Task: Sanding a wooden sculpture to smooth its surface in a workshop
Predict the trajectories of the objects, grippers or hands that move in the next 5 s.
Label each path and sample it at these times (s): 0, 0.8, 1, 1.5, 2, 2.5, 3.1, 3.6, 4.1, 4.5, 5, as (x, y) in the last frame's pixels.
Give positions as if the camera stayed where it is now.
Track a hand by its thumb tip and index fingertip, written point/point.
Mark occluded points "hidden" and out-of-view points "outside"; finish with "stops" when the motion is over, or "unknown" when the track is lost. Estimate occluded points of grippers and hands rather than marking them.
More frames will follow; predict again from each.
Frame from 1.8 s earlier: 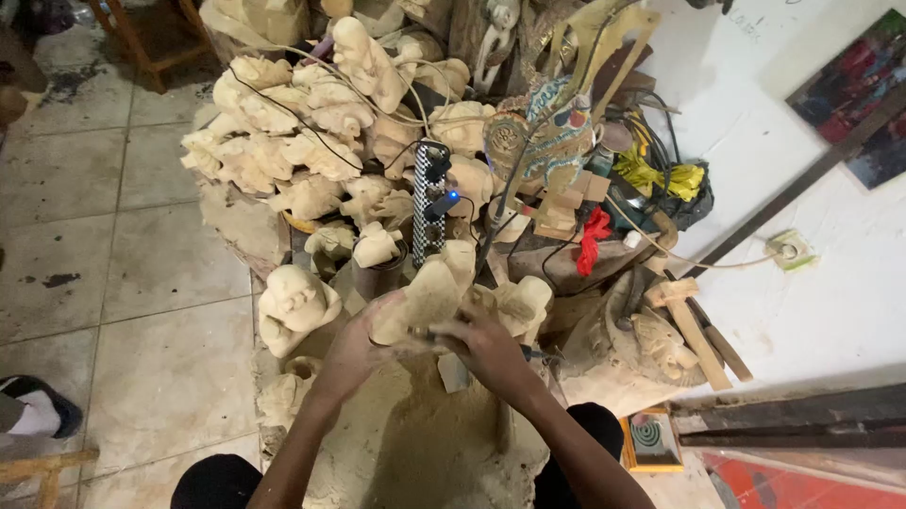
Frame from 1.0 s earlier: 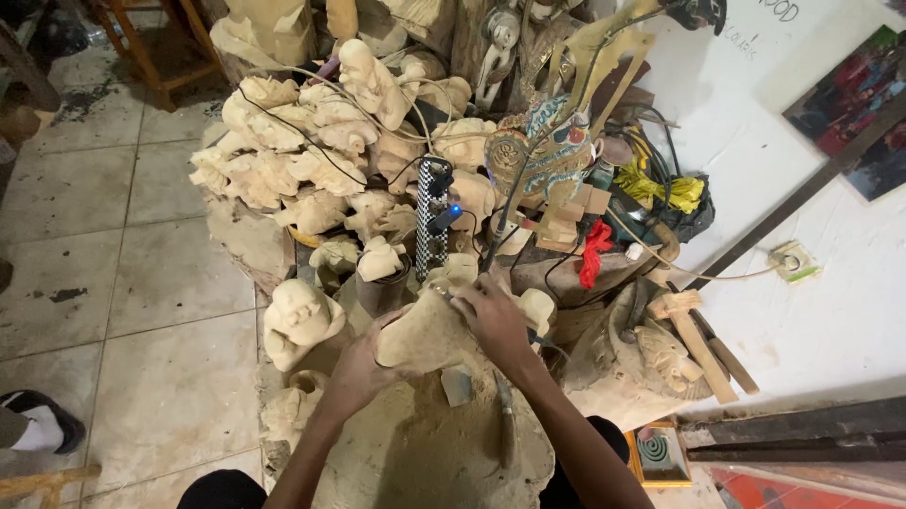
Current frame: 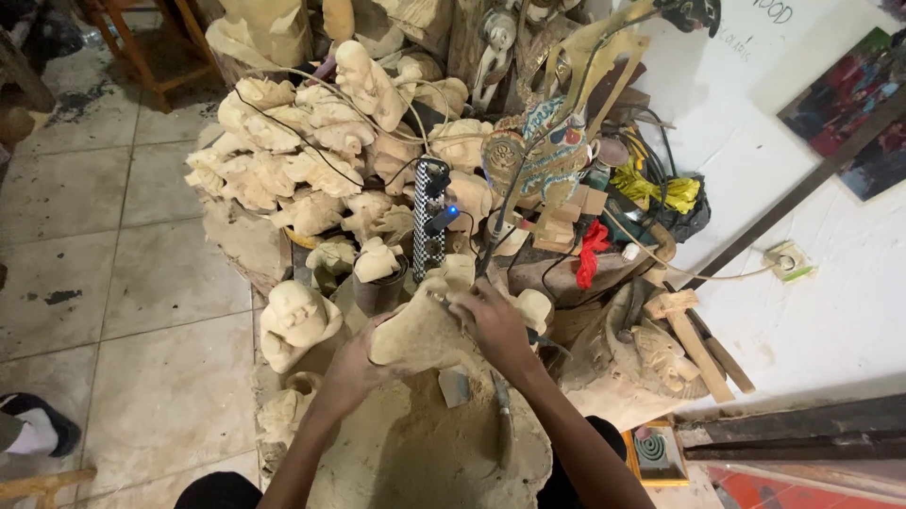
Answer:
corded rotary sanding tool: (484, 320) (455, 340) (452, 341) (445, 339) (470, 327) (470, 323) (459, 321) stops
left hand: (411, 375)/(397, 317) (425, 358)/(398, 311) (426, 360)/(399, 311) (415, 365)/(397, 308) (430, 362)/(418, 302) (402, 355)/(395, 314) (396, 344)/(383, 306) (398, 342)/(391, 305) (400, 346)/(392, 306) stops
right hand: (452, 310)/(461, 312) (416, 335)/(436, 345) (405, 340)/(418, 341) (400, 337)/(416, 341) (432, 313)/(432, 313) (434, 311)/(436, 309) (415, 314)/(424, 312) (416, 314)/(428, 320) (424, 312)/(430, 308) stops

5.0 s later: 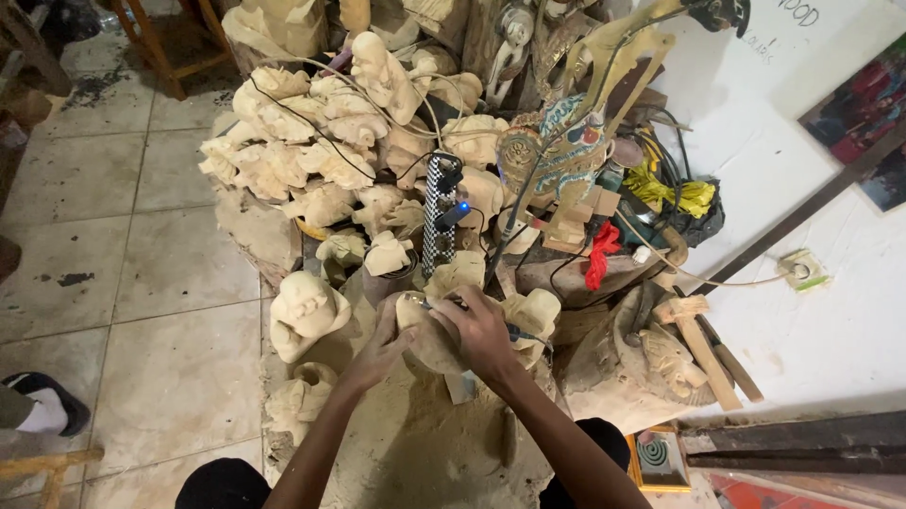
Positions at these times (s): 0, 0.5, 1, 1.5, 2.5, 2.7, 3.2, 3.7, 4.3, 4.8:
corded rotary sanding tool: (470, 320) (473, 316) (485, 315) (453, 326) (438, 320) (443, 323) (485, 322) (487, 305) stops
left hand: (411, 341)/(403, 302) (416, 344)/(410, 308) (385, 323)/(382, 290) (387, 318)/(385, 300) (403, 314)/(400, 279) (445, 337)/(404, 270) (440, 340)/(410, 272) stops
right hand: (429, 314)/(435, 310) (435, 313)/(435, 306) (455, 300)/(450, 291) (446, 311)/(442, 303) (439, 291)/(437, 280) (443, 291)/(441, 280) (457, 306)/(456, 296) (457, 295)/(449, 290) stops

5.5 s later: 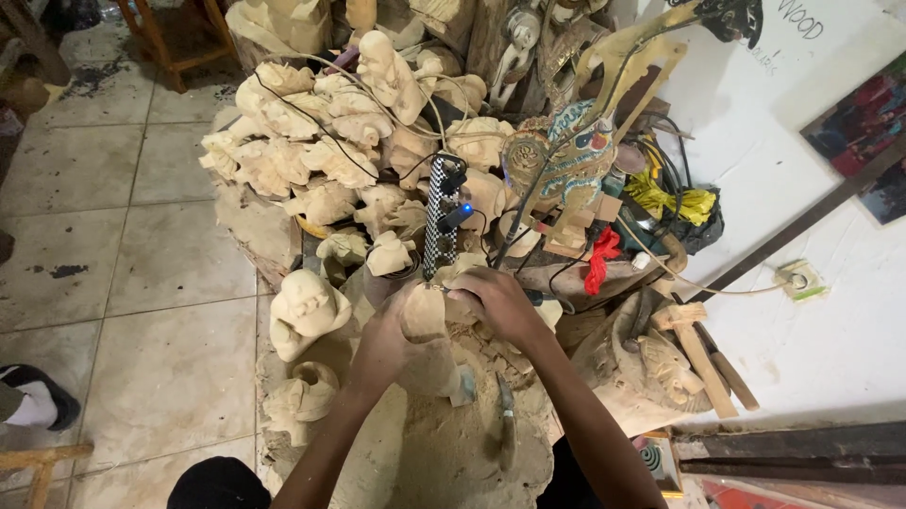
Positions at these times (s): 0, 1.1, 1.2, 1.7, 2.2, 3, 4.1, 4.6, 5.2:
corded rotary sanding tool: (491, 294) (492, 299) (492, 299) (495, 304) (500, 308) (499, 314) (495, 316) (497, 318) (492, 311)
right hand: (452, 290)/(453, 293) (455, 293)/(455, 293) (456, 294)/(456, 295) (458, 298)/(455, 296) (459, 303)/(460, 304) (461, 311)/(465, 316) (458, 312)/(464, 317) (457, 312)/(463, 322) (453, 293)/(455, 296)

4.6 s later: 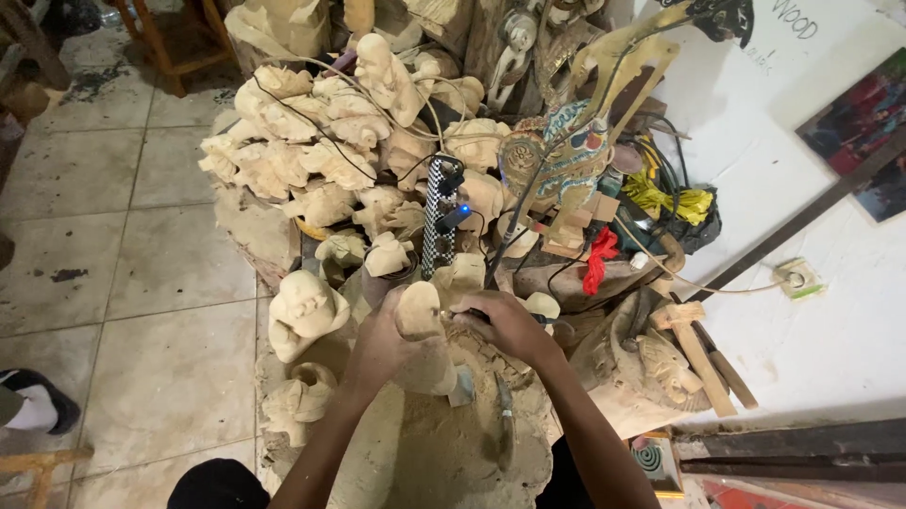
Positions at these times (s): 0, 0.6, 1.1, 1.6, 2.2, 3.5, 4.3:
corded rotary sanding tool: (494, 317) (490, 309) (489, 315) (483, 318) (481, 311) (473, 313) (473, 318)
left hand: (439, 339)/(411, 288) (443, 342)/(413, 289) (447, 338)/(411, 288) (453, 339)/(413, 291) (443, 319)/(417, 284) (444, 315)/(421, 275) (436, 317)/(418, 276)
right hand: (454, 310)/(461, 321) (451, 292)/(452, 295) (452, 302)/(455, 301) (444, 301)/(449, 304) (445, 295)/(449, 296) (433, 296)/(443, 299) (433, 302)/(441, 304)

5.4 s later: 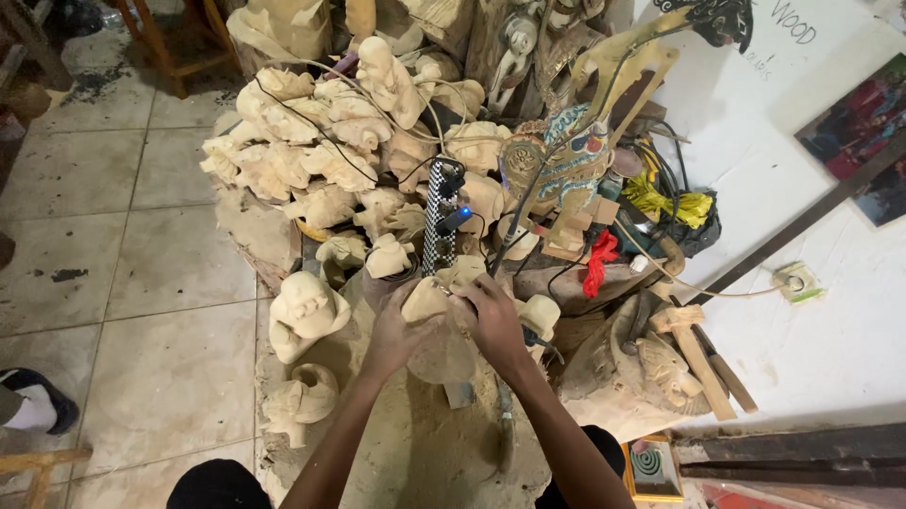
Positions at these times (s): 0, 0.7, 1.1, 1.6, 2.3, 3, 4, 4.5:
pale curved wooden sculpture: (435, 325) (434, 327) (435, 327) (435, 327) (434, 329) (429, 327) (399, 323) (400, 323)
corded rotary sanding tool: (487, 315) (482, 318) (482, 322) (493, 321) (495, 335) (503, 357) (487, 333) (489, 340)
left hand: (445, 321)/(420, 279) (450, 322)/(426, 281) (444, 319)/(426, 279) (445, 320)/(422, 280) (440, 318)/(417, 282) (438, 313)/(414, 281) (382, 307)/(349, 294) (390, 307)/(371, 297)
right hand: (451, 292)/(456, 297) (442, 297)/(449, 300) (446, 298)/(452, 308) (456, 297)/(460, 298) (463, 320)/(465, 320) (472, 348)/(473, 346) (457, 311)/(459, 307) (464, 316)/(464, 310)

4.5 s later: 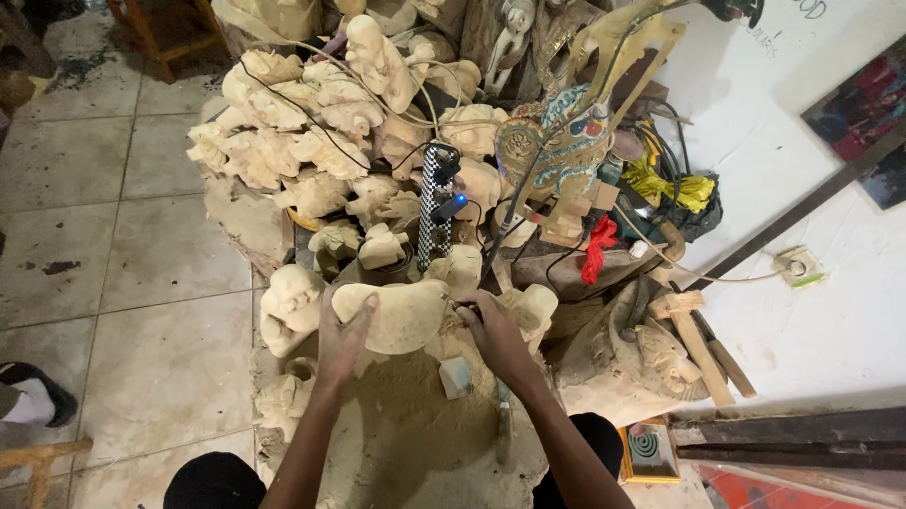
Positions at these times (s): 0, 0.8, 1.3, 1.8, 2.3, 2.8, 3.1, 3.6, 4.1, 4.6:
corded rotary sanding tool: (486, 332) (488, 329) (485, 341) (490, 335) (493, 332) (492, 337) (481, 346) (494, 324) (494, 305) (490, 305)
right hand: (460, 308)/(460, 302) (459, 306)/(463, 305) (447, 321)/(451, 322) (457, 315)/(462, 317) (462, 305)/(465, 302) (458, 313)/(462, 314) (444, 332)/(448, 332) (462, 297)/(465, 298) (458, 287)/(462, 289) (464, 281)/(472, 284)

